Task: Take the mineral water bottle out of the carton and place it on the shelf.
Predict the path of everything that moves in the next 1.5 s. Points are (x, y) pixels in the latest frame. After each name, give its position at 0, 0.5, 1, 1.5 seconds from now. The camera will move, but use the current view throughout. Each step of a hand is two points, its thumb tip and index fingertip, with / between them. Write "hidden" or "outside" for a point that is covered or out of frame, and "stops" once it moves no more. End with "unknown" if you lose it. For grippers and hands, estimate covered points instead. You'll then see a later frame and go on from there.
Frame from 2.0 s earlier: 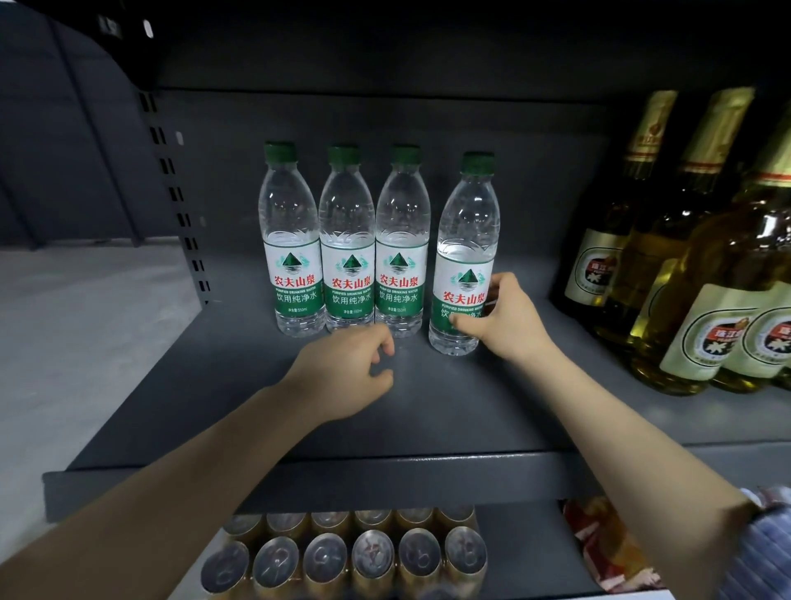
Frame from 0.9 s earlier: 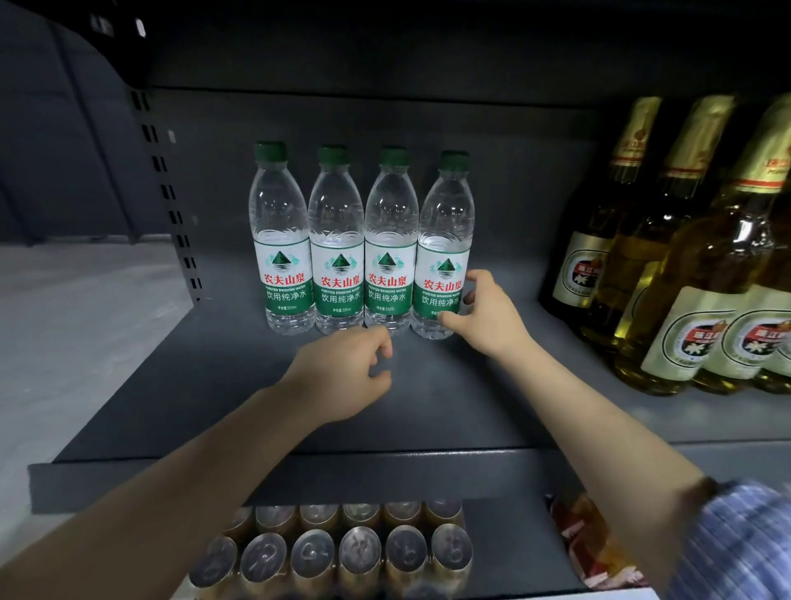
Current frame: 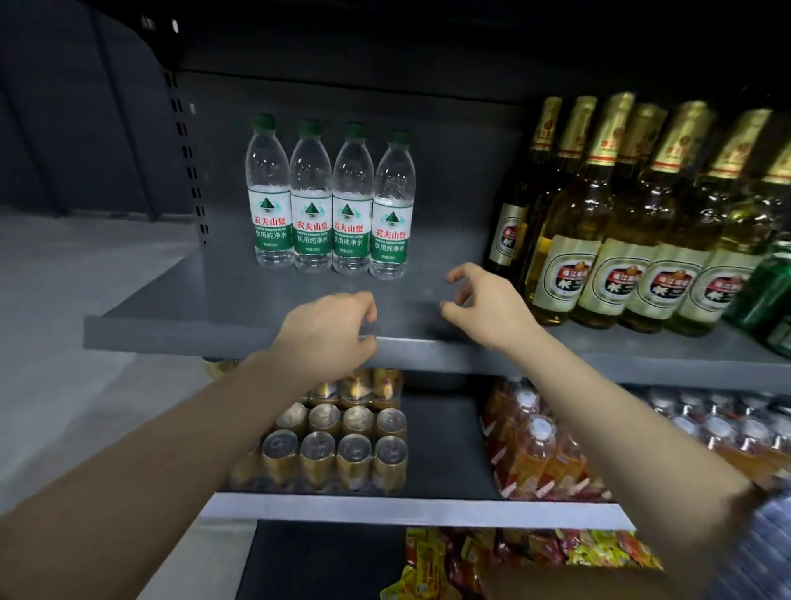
left hand: (370, 327)/(372, 312) (386, 409)/(390, 397) (421, 597)/(425, 565) outside
right hand: (441, 300)/(445, 278) (456, 370)/(456, 344) (563, 523)/(554, 485) outside

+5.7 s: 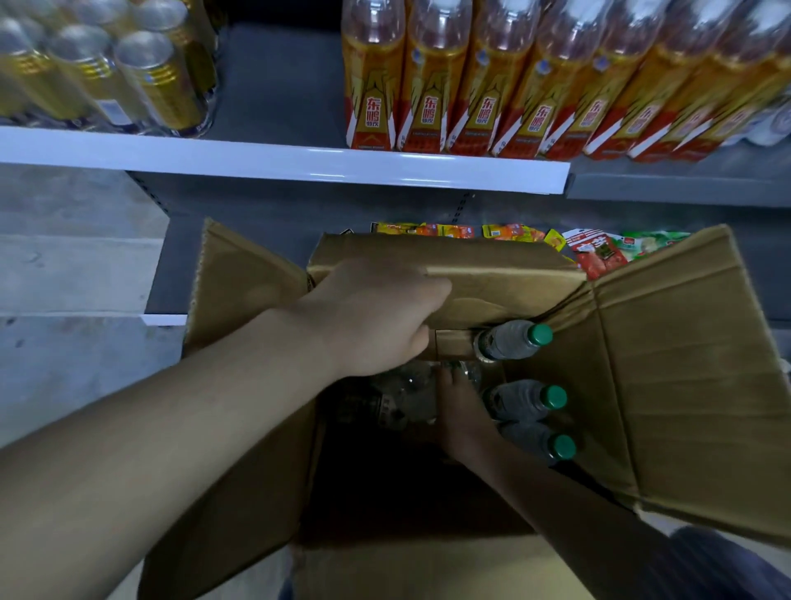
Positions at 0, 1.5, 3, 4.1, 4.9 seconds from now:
green-capped mineral water bottle: (426, 384) outside hidden hidden hidden
left hand: (423, 316)/(425, 303) outside unknown
right hand: (413, 420)/(431, 369) (133, 25)/outside unknown

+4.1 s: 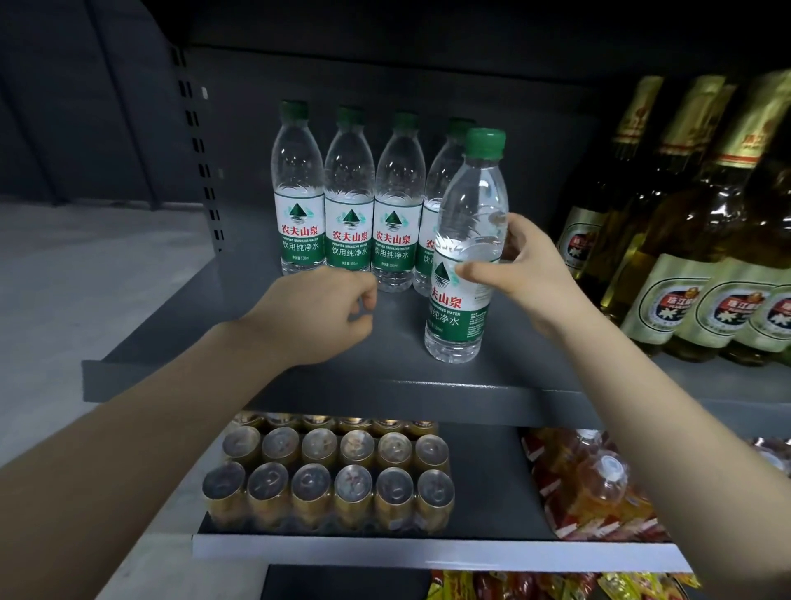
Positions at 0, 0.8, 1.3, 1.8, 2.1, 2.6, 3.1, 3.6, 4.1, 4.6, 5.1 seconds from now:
green-capped mineral water bottle: (466, 247) (464, 249) (455, 244) (456, 245) (457, 245) (461, 236) (459, 229) (457, 229) (450, 242) stops
left hand: (370, 308)/(373, 306) (420, 302)/(441, 261) (412, 307)/(431, 262) (365, 314)/(386, 288) (356, 317)/(375, 295) (357, 317)/(378, 297) (363, 317)/(384, 298) (378, 326)/(398, 306) (409, 376)/(423, 347) (442, 515)/(446, 477) outside
right hand: (455, 269)/(471, 222) (476, 322)/(465, 268) (477, 315)/(445, 273) (437, 325)/(467, 279) (424, 318)/(468, 278) (433, 305)/(474, 272) (435, 294)/(473, 266) (449, 300)/(483, 268) (502, 347)/(518, 319) (549, 460)/(557, 423) outside

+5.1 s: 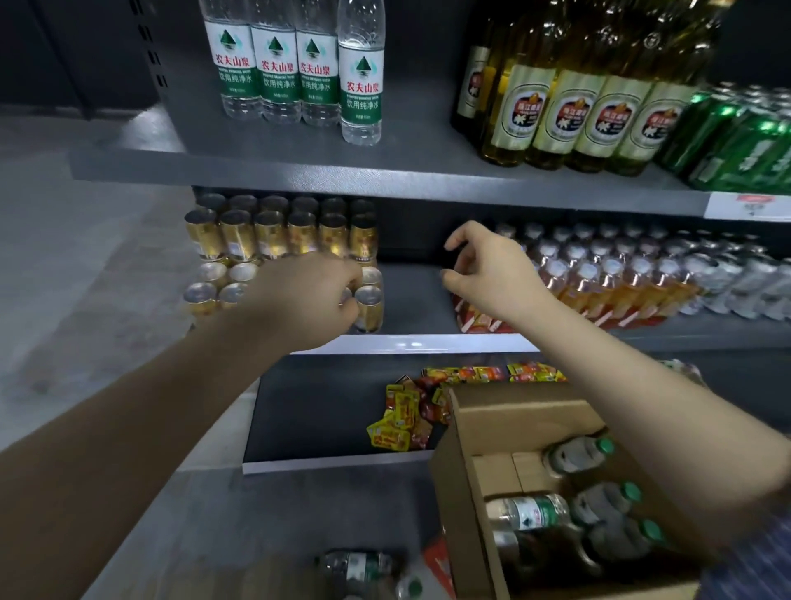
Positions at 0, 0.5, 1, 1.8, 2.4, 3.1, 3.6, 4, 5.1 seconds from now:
green-capped mineral water bottle: (602, 502) (602, 502) (602, 502) (602, 502) (602, 502) (602, 502) (602, 501) (602, 502) (617, 478)
left hand: (352, 282)/(359, 272) (455, 345)/(457, 329) (585, 370)/(577, 347) (623, 451)/(607, 420) (614, 492)/(599, 463) (599, 502)/(593, 473) (602, 512)/(599, 477) (606, 518)/(597, 473) (636, 506)/(625, 457)
right hand: (439, 271)/(446, 247) (552, 334)/(550, 311) (662, 352)/(666, 336) (700, 412)/(697, 395) (679, 459)/(681, 446) (648, 458)/(648, 446) (635, 452)/(632, 440) (632, 451)/(627, 439) (677, 426)/(670, 409)

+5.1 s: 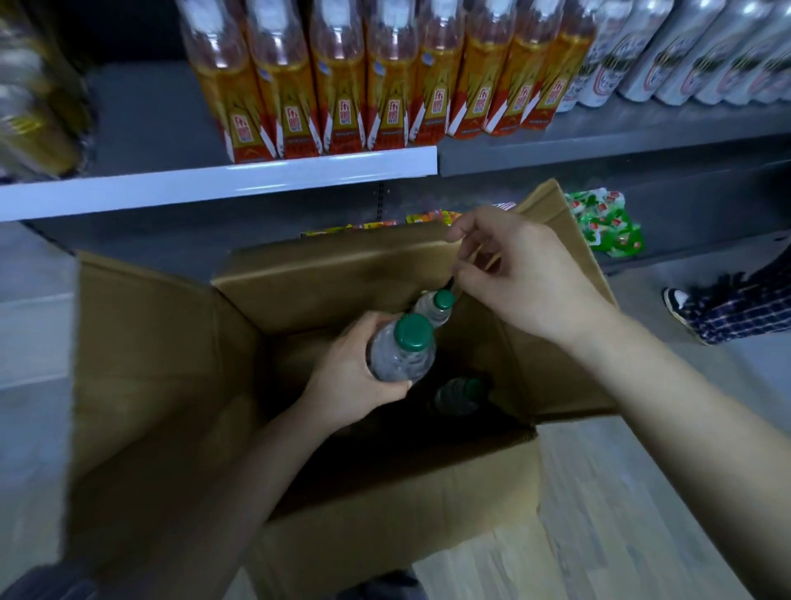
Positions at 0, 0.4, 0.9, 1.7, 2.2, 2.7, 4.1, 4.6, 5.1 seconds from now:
green-capped mineral water bottle: (400, 350) (287, 273) hidden hidden hidden hidden hidden hidden hidden
left hand: (412, 385)/(403, 322) (332, 315)/(286, 232) outside unknown
right hand: (452, 268)/(445, 242) (421, 180)/(409, 141) (82, 77)/(30, 18) unknown

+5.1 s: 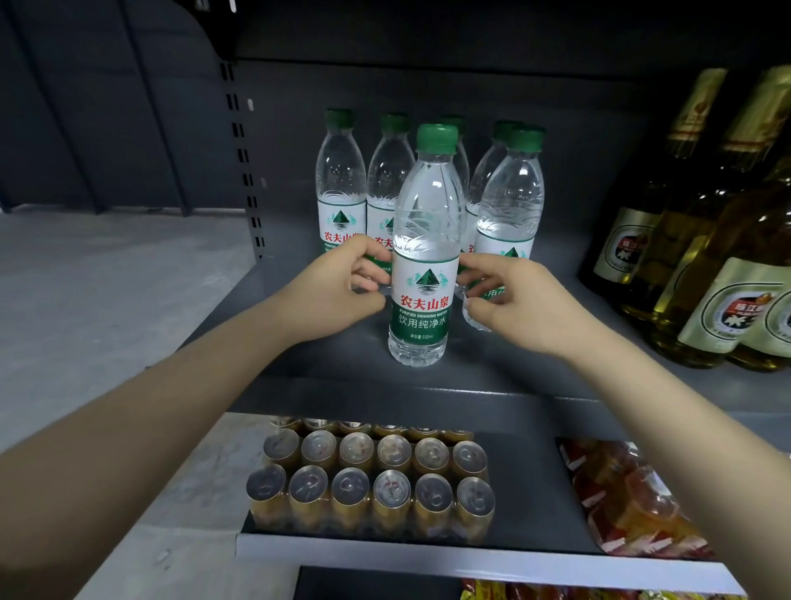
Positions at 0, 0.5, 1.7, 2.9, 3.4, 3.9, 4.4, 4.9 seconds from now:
green-capped mineral water bottle: (426, 247) (426, 248) (444, 232) stops
left hand: (385, 297)/(396, 265) (425, 333)/(391, 295) (444, 309)/(410, 284) (432, 315)/(428, 300) (444, 367)/(439, 338) (436, 488)/(436, 450) outside outside
right hand: (472, 298)/(440, 268) (520, 336)/(500, 320) (542, 336)/(524, 321) (543, 342)/(521, 327) (576, 384)/(553, 366) (592, 480)/(553, 454) outside outside

